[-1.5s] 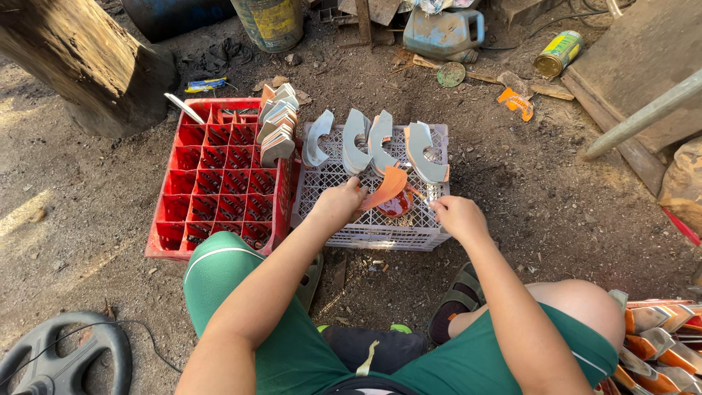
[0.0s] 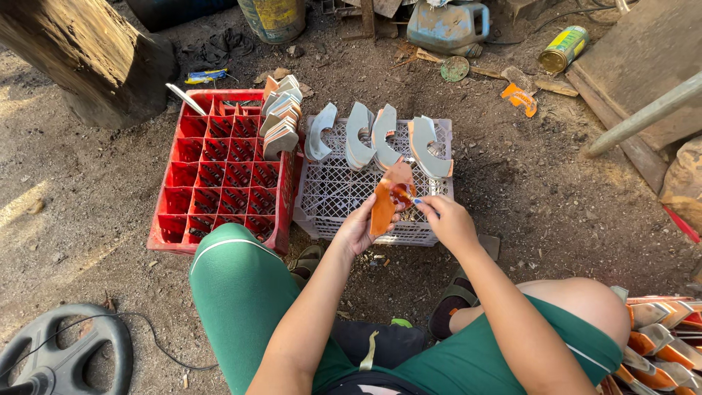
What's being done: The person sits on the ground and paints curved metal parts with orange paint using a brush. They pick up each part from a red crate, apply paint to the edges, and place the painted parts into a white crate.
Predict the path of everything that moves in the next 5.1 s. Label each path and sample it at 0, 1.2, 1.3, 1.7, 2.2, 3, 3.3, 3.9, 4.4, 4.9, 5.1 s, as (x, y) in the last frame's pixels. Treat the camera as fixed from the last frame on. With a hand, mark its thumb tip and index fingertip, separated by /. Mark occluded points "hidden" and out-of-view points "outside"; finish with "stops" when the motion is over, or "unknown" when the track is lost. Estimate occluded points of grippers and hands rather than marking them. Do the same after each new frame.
orange curved piece: (384, 195) (382, 194) (382, 193) (380, 192) (376, 193) (371, 191) (373, 192) (365, 191) (364, 189) (376, 190) (375, 191)
blue and white toothbrush: (416, 201) (419, 201) (419, 199) (419, 199) (410, 202) (436, 188) (437, 188) (424, 204) (433, 189) (426, 194) (436, 188)
left hand: (372, 194)/(390, 197) (369, 196)/(388, 197) (371, 197)/(388, 200) (364, 195)/(383, 199) (364, 195)/(382, 199) (356, 195)/(376, 199) (358, 195)/(379, 200) (350, 197)/(374, 200) (351, 195)/(372, 194) (363, 194)/(384, 196) (361, 194)/(382, 195)
right hand: (424, 205)/(426, 199) (427, 202)/(426, 200) (422, 205)/(420, 203) (421, 202)/(420, 202) (415, 203)/(416, 197) (436, 195)/(435, 195) (437, 198)/(438, 196) (425, 204)/(431, 204) (435, 196)/(441, 193) (430, 197)/(434, 192) (438, 193)/(443, 190)

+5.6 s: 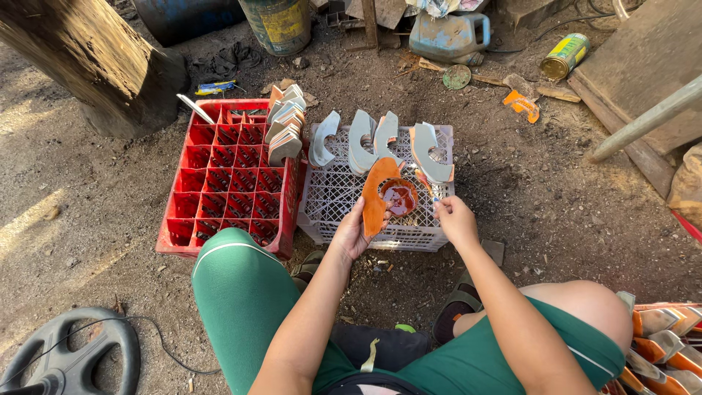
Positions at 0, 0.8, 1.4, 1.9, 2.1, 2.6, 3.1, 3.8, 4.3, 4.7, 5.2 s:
orange curved piece: (372, 191) (379, 197) (365, 189) (367, 194) (369, 196) (372, 199) (363, 197) (209, 130) (188, 75) (200, 80) (205, 85)
blue and white toothbrush: (435, 199) (411, 206) (437, 189) (432, 188) (402, 202) (428, 185) (423, 196) (415, 208) (401, 197) stops
left hand: (360, 196)/(379, 196) (365, 198)/(386, 202) (354, 194)/(373, 195) (353, 197)/(373, 198) (352, 197)/(374, 199) (356, 198)/(379, 201) (353, 199)/(362, 202) (177, 143)/(181, 113) (216, 96)/(213, 93) (226, 101)/(224, 100) (222, 111)/(245, 75)
right hand: (434, 201)/(436, 204) (421, 206)/(423, 204) (438, 196)/(436, 196) (434, 193)/(437, 191) (409, 205)/(410, 199) (424, 194)/(428, 190) (431, 196)/(433, 198) (415, 207)/(427, 189) (429, 206)/(436, 193) (442, 227)/(447, 214) (436, 234)/(441, 221)

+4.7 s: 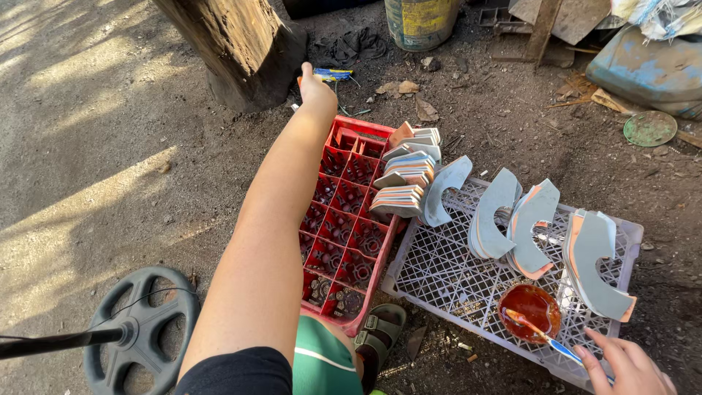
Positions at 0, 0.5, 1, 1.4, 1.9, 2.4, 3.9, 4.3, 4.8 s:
orange curved piece: (299, 80) (305, 97) (312, 119) (312, 119) (312, 119) (312, 119) (312, 119) (312, 119) (311, 132)
thin bunch of white-gray curved pieces: (293, 131) (293, 131) (293, 131) (300, 125) (303, 123) (306, 121) (298, 128) stops
left hand: (324, 107)/(322, 103) (319, 130)/(356, 87) (308, 82)/(274, 37) (299, 123)/(286, 103) (304, 120)/(295, 102) (307, 114)/(304, 96) (308, 146)/(281, 115) (303, 135)/(283, 103) (306, 128)/(288, 96)
right hand: (582, 356)/(592, 336) (569, 360)/(580, 340) (562, 359)/(572, 341) (559, 359)/(570, 343) (562, 358)/(572, 342) (561, 359)/(571, 344) (573, 361)/(580, 344) (464, 228)/(464, 208) (309, 118)/(321, 98)

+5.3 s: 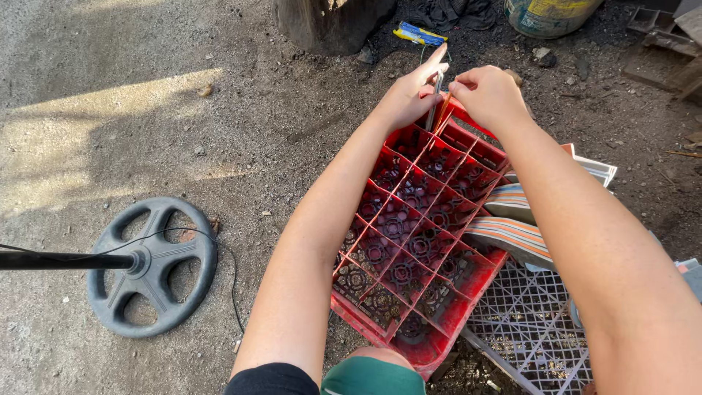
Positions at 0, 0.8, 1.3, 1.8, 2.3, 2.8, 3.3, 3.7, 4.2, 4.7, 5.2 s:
orange curved piece: (443, 111) (454, 108) (475, 119) stops
light gray curved piece: (655, 295) (655, 295) (655, 295) (655, 295) (655, 295) (684, 296) (589, 372) (559, 391) (550, 384) outside outside
tan and gray curved piece: hidden hidden hidden hidden hidden hidden (578, 342) (579, 365) (569, 341) outside outside
left hand: (440, 100)/(443, 52) (429, 87)/(420, 19) (400, 99)/(389, 39) (466, 173)/(499, 105) (634, 366)/(632, 319) (579, 356)/(572, 323) (549, 323)/(541, 322) (539, 338)/(539, 338) (531, 345)/(526, 337) outside/(613, 384) outside
right hand: (453, 86)/(459, 80) (465, 90)/(468, 78) (504, 94)/(508, 69) outside (632, 307)/(651, 293) (632, 282)/(657, 279) (575, 382)/(562, 368) (575, 385)/(562, 372) (570, 371)/(573, 347) outside outside

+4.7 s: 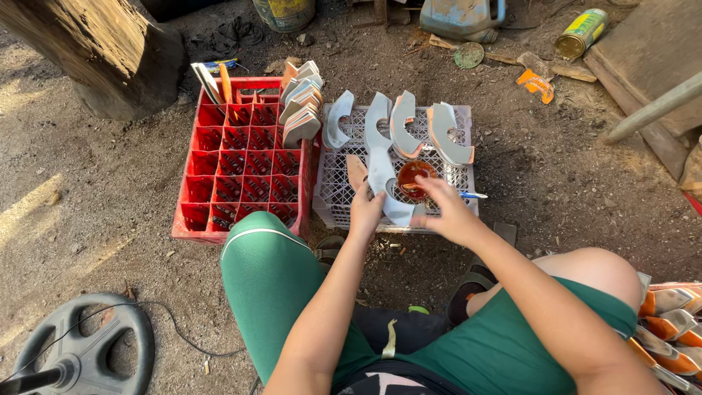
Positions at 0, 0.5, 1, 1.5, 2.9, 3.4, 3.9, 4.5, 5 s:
blue and white toothbrush: (467, 195) (449, 193) (432, 191) (428, 194) (437, 195) (435, 192) (454, 179) (457, 186) (458, 196)
light gray curved piece: (381, 188) (450, 186) (457, 195) (455, 193) (406, 170) (405, 170) (405, 170) (397, 166) (397, 167)
left hand: (385, 186)/(380, 171) (429, 224)/(424, 173) (419, 236)/(422, 197) (430, 233)/(429, 198) (395, 211)/(390, 186) (394, 211)/(389, 187) (390, 210)/(391, 182) (382, 203)/(383, 177) (380, 203)/(382, 177)
right hand: (411, 221)/(418, 175) (478, 156)/(450, 162) (472, 155)/(456, 164) (465, 157)/(453, 167) (442, 189)/(446, 182) (439, 196)/(441, 193) (455, 187)/(458, 178) (462, 195)/(460, 182) (464, 207)/(469, 203)

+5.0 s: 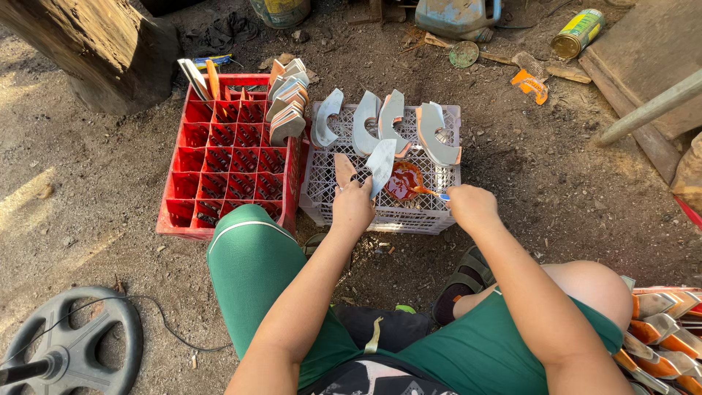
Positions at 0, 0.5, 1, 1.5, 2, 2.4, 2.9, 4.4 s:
blue and white toothbrush: (443, 196) (451, 170) (428, 175) (437, 171) (429, 181) (419, 184) (421, 181) (432, 166)
light gray curved piece: (382, 166) (380, 164) (393, 165) (392, 162) (393, 167) (399, 170) (398, 172) (391, 167)
right hand: (448, 206)/(453, 202) (451, 177)/(453, 166) (431, 179)/(431, 172) (435, 181)/(436, 176) (436, 183)/(436, 175) (422, 192)/(423, 184) (426, 186)/(429, 179) (432, 179)/(429, 172)

